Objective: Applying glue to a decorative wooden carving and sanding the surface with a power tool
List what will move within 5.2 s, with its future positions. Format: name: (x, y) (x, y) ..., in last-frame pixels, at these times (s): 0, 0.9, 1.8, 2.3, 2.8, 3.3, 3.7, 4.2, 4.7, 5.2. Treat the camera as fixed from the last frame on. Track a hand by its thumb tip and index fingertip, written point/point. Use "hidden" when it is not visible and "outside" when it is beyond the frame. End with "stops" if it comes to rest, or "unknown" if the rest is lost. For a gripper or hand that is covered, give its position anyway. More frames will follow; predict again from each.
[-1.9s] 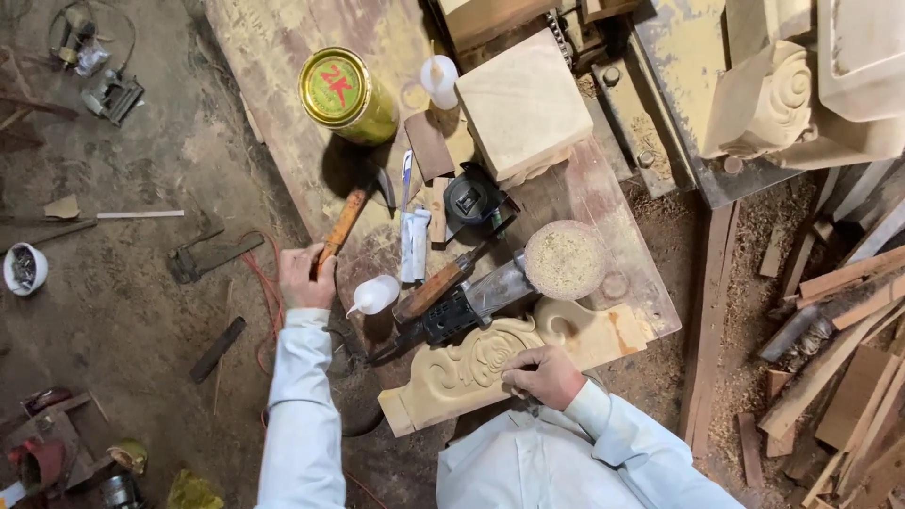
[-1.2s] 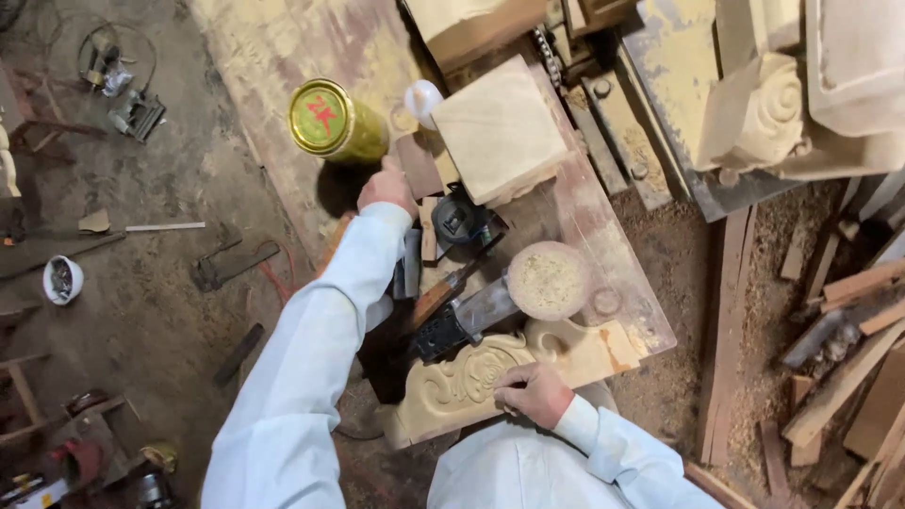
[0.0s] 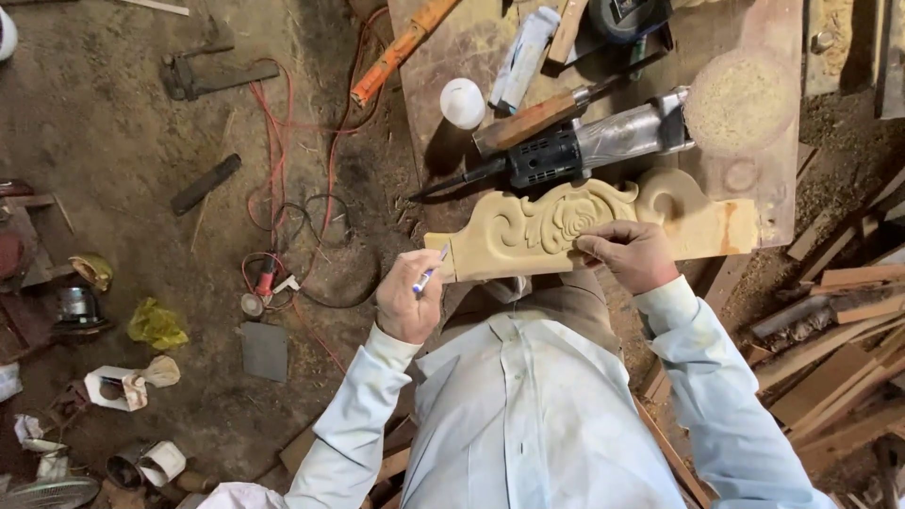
blue and white pen: (428, 273) (437, 321) (431, 291) (435, 259) (574, 38) stops
white A77 glue bottle: (462, 103) (462, 103) (462, 103) (462, 103) (462, 103) (462, 103) (466, 102) (422, 165) (383, 313) (381, 307)
left hand: (441, 266)/(440, 265) (457, 307)/(458, 308) (450, 279)/(451, 266) (455, 254)/(458, 246) (579, 124)/(607, 103) (387, 250)/(391, 242) (482, 143)/(437, 100) (444, 180)/(409, 140) (396, 311)/(375, 292) (394, 306)/(369, 289)
right hand: (573, 241)/(578, 234) (574, 239)/(578, 231) (573, 238)/(579, 230) (574, 239)/(579, 234) (572, 240)/(575, 234) (564, 242)/(570, 234) (539, 272)/(544, 265) (535, 274)/(540, 271) (529, 263)/(534, 256) (529, 263)/(535, 257)

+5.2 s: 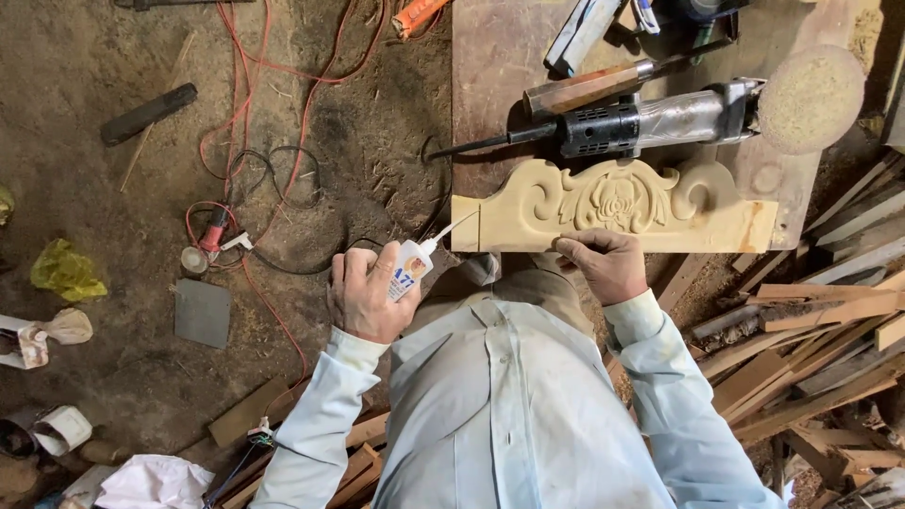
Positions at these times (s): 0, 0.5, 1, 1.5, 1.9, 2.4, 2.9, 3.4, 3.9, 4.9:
white A77 glue bottle: (407, 269) (409, 271) (409, 284) (409, 300) (408, 305) (381, 302) (378, 303) (383, 302) (387, 302) (378, 305)
left hand: (420, 269)/(395, 247) (416, 270)/(396, 246) (414, 282)/(397, 257) (404, 303)/(395, 276) (406, 308)/(395, 281) (394, 301)/(370, 279) (394, 304)/(367, 280) (401, 305)/(375, 280) (406, 303)/(378, 278) (399, 311)/(369, 280)
right hand: (557, 241)/(563, 235) (557, 240)/(563, 234) (556, 239)/(562, 234) (557, 239)/(563, 234) (557, 241)/(563, 235) (489, 249)/(487, 223) (441, 293)/(452, 226) (456, 305)/(462, 243) (458, 276)/(487, 209) (441, 272)/(469, 202)

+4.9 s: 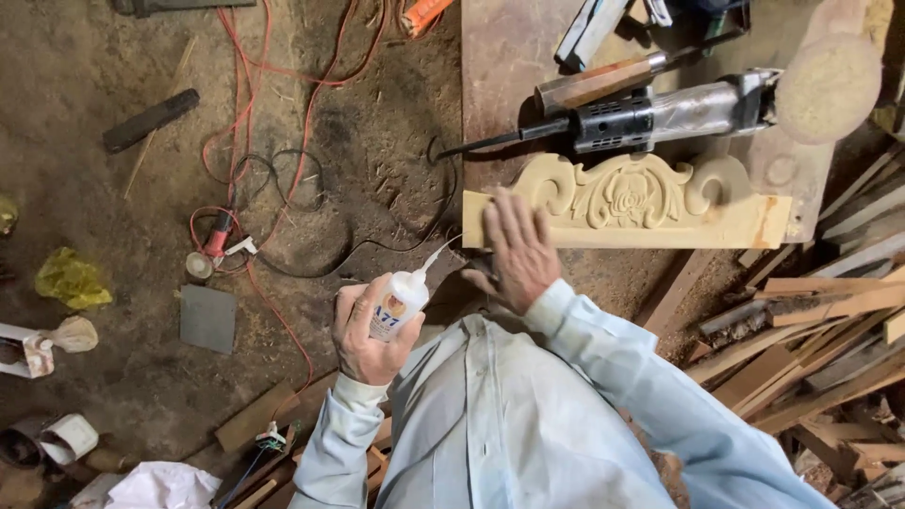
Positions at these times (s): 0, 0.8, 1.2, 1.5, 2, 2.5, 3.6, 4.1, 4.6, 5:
white A77 glue bottle: (399, 304) (401, 299) (402, 302) (404, 307) (404, 307) (404, 302) (404, 299) (405, 301) (430, 295) (437, 282)
left hand: (419, 310)/(389, 279) (419, 309)/(389, 279) (425, 308)/(392, 275) (425, 314)/(393, 281) (425, 313)/(392, 281) (425, 310)/(393, 277) (423, 312)/(390, 279) (424, 314)/(390, 280) (450, 298)/(418, 268) (452, 286)/(424, 255)
right hand: (457, 271)/(485, 200) (489, 276)/(520, 216) (470, 272)/(456, 227) (478, 244)/(460, 200) (480, 270)/(502, 210) (466, 278)/(468, 213) (492, 266)/(516, 207) (494, 260)/(500, 211) (505, 264)/(538, 209) (512, 258)/(536, 211)

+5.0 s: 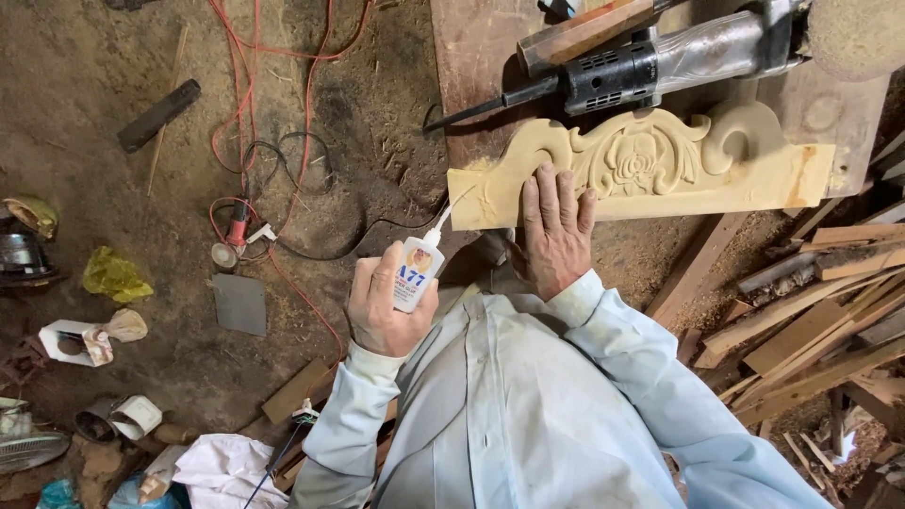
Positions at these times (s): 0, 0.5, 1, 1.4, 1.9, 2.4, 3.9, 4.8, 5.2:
white A77 glue bottle: (416, 273) (419, 270) (418, 276) (416, 281) (417, 285) (416, 289) (412, 306) (413, 274) (414, 260)
left hand: (433, 275)/(400, 245) (433, 273)/(403, 242) (430, 278)/(402, 247) (430, 283)/(403, 252) (429, 287)/(402, 255) (429, 290)/(403, 259) (423, 309)/(401, 277) (426, 278)/(400, 245) (426, 264)/(400, 230)
right hand: (507, 233)/(527, 181) (529, 222)/(522, 178) (531, 221)/(523, 179) (527, 220)/(523, 178) (510, 228)/(525, 180) (500, 237)/(527, 182) (527, 221)/(526, 181) stops

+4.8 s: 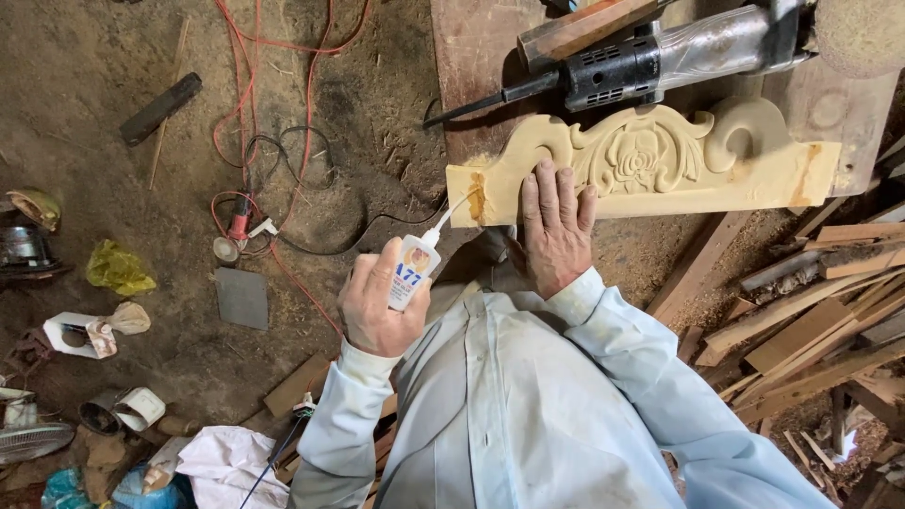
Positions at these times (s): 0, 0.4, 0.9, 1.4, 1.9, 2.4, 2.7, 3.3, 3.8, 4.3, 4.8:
white A77 glue bottle: (410, 271) (412, 257) (411, 289) (405, 303) (389, 293) (383, 275) (421, 171) outside stops
wooden-handled chisel: (629, 11) (629, 11) (629, 11) (629, 11) (629, 11) (629, 11) (629, 11) (629, 11) (646, 8) (542, 131) (473, 229)
left hand: (424, 275)/(398, 241) (424, 261)/(398, 226) (423, 292)/(399, 259) (423, 305)/(397, 273) (409, 305)/(383, 272) (408, 292)/(372, 254) (443, 178)/(408, 136) outside (628, 33)/(622, 5) (576, 150)/(533, 128) (493, 226)/(477, 200)
right hand: (530, 217)/(523, 176) (531, 217)/(522, 176) (499, 235)/(526, 177) (510, 228)/(527, 178) (481, 244)/(493, 184) (485, 261)/(499, 188) (606, 262)/(654, 199) (682, 228)/(740, 163) (692, 223)/(736, 149) (580, 242)/(613, 162) (517, 234)/(532, 161)

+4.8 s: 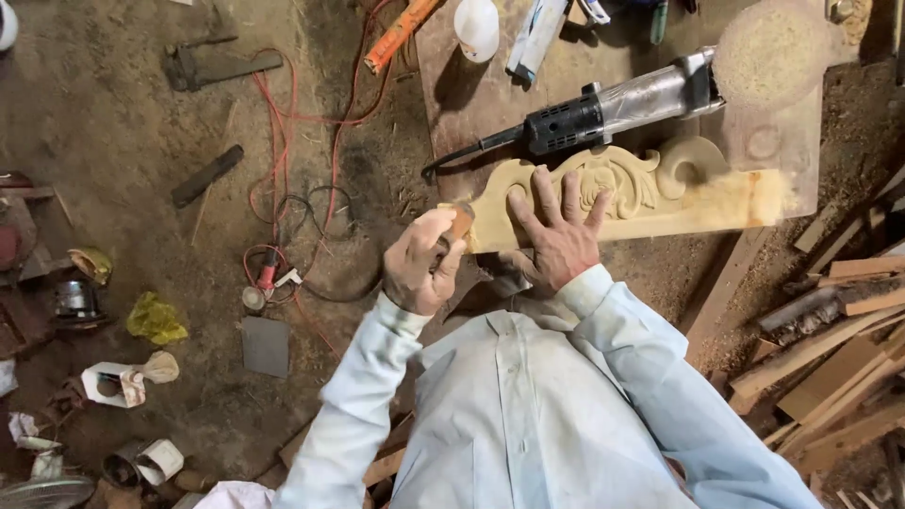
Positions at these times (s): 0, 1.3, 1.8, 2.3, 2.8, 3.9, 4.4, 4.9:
wooden-handled chisel: (444, 238) (439, 274) (341, 301) (318, 315) (316, 153) outside outside hidden
electric disc sander: (636, 103) (636, 103) (636, 103) (636, 103) (636, 103) (644, 97) (640, 112) (554, 248)
left hand: (464, 238)/(450, 218) (460, 267)/(449, 245) (368, 289)/(360, 274) (339, 303)/(336, 293) (329, 144)/(313, 130) outside (596, 151)/(592, 96) (486, 262)/(490, 235)
right hand: (501, 259)/(510, 195) (498, 257)/(508, 197) (464, 282)/(484, 219) (461, 289)/(442, 239) (488, 273)/(489, 219) (693, 108)/(736, 81) (694, 116)/(762, 78) (627, 292)/(620, 223)

